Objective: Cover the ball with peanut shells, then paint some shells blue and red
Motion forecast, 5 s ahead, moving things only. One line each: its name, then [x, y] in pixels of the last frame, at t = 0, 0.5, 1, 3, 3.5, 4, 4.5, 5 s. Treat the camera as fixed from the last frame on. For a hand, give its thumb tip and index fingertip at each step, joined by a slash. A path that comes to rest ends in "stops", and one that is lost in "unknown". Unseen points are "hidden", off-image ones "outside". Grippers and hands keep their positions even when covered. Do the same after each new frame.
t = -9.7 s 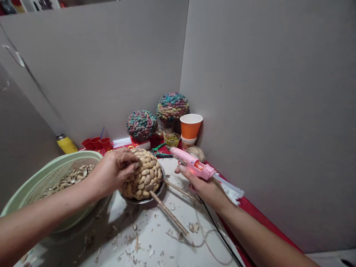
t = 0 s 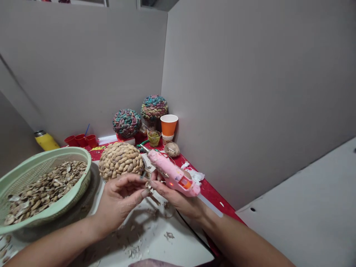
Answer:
pink hot glue gun: [173, 174] [174, 182] [173, 181] hidden [160, 189] [161, 196] [161, 204] [161, 203]
peanut shell half: [149, 187] [147, 185] [146, 185] [113, 170] [117, 169] [120, 174] stops
left hand: [150, 193]/[146, 185] [143, 190]/[149, 187] [149, 191]/[146, 185] [113, 173]/[113, 167] [116, 172]/[116, 167] [120, 175]/[117, 173] [121, 177]/[119, 173] [123, 179]/[121, 174]

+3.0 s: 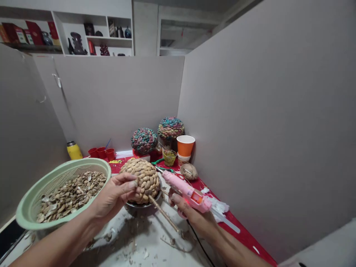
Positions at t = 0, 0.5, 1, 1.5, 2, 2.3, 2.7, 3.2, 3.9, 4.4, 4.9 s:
pink hot glue gun: hidden [177, 201] [178, 208] [179, 216] stops
peanut shell half: [137, 182] [140, 182] [143, 188] stops
left hand: [138, 185]/[136, 180] [140, 185]/[138, 180] [143, 189]/[139, 187] [144, 191]/[141, 187] [145, 192]/[142, 188] [145, 193]/[142, 185] [145, 194]/[141, 184] [145, 194]/[141, 183] [143, 191]/[139, 180] stops

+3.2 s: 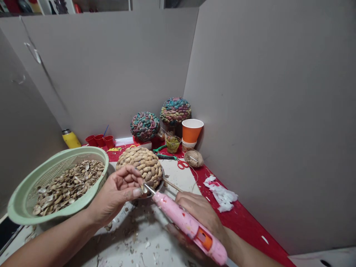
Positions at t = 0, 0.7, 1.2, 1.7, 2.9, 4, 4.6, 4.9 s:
pink hot glue gun: [188, 227] [188, 226] [188, 227] [187, 228] [184, 175] [188, 167] stops
peanut shell half: [142, 188] [142, 184] [141, 183] [143, 185] [76, 162] [89, 161] [122, 167] [132, 171]
left hand: [143, 191]/[139, 177] [141, 188]/[136, 174] [140, 185]/[136, 171] [142, 187]/[137, 173] [72, 164]/[64, 147] [91, 164]/[76, 146] [120, 169]/[114, 163] [129, 173]/[132, 173]

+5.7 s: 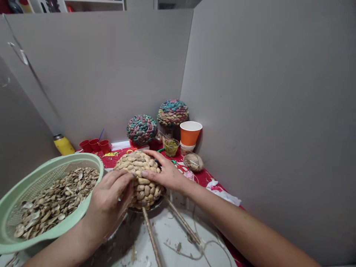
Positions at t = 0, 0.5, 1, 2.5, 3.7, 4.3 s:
ball covered in plain peanut shells: [140, 179] [140, 180] [139, 180] [127, 187] [114, 193] [121, 190]
left hand: [128, 183]/[136, 180] [120, 178]/[123, 166] [127, 170]/[127, 157] [117, 170]/[127, 160] [103, 171]/[118, 161] [115, 186]/[128, 183]
right hand: [140, 174]/[141, 153] [142, 173]/[144, 152] [147, 165]/[145, 151] [140, 180]/[129, 169] [129, 182]/[124, 184] [147, 176]/[139, 170]

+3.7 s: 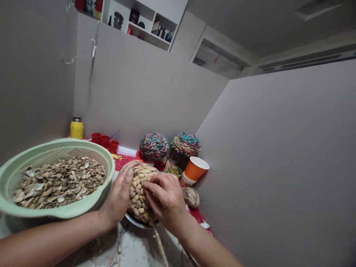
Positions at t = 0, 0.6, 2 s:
ball covered in plain peanut shells: [142, 193] [154, 193] [160, 198]
left hand: [131, 168]/[140, 164] [140, 187]/[148, 189] outside
right hand: [149, 188]/[144, 188] [166, 190]/[163, 181] outside

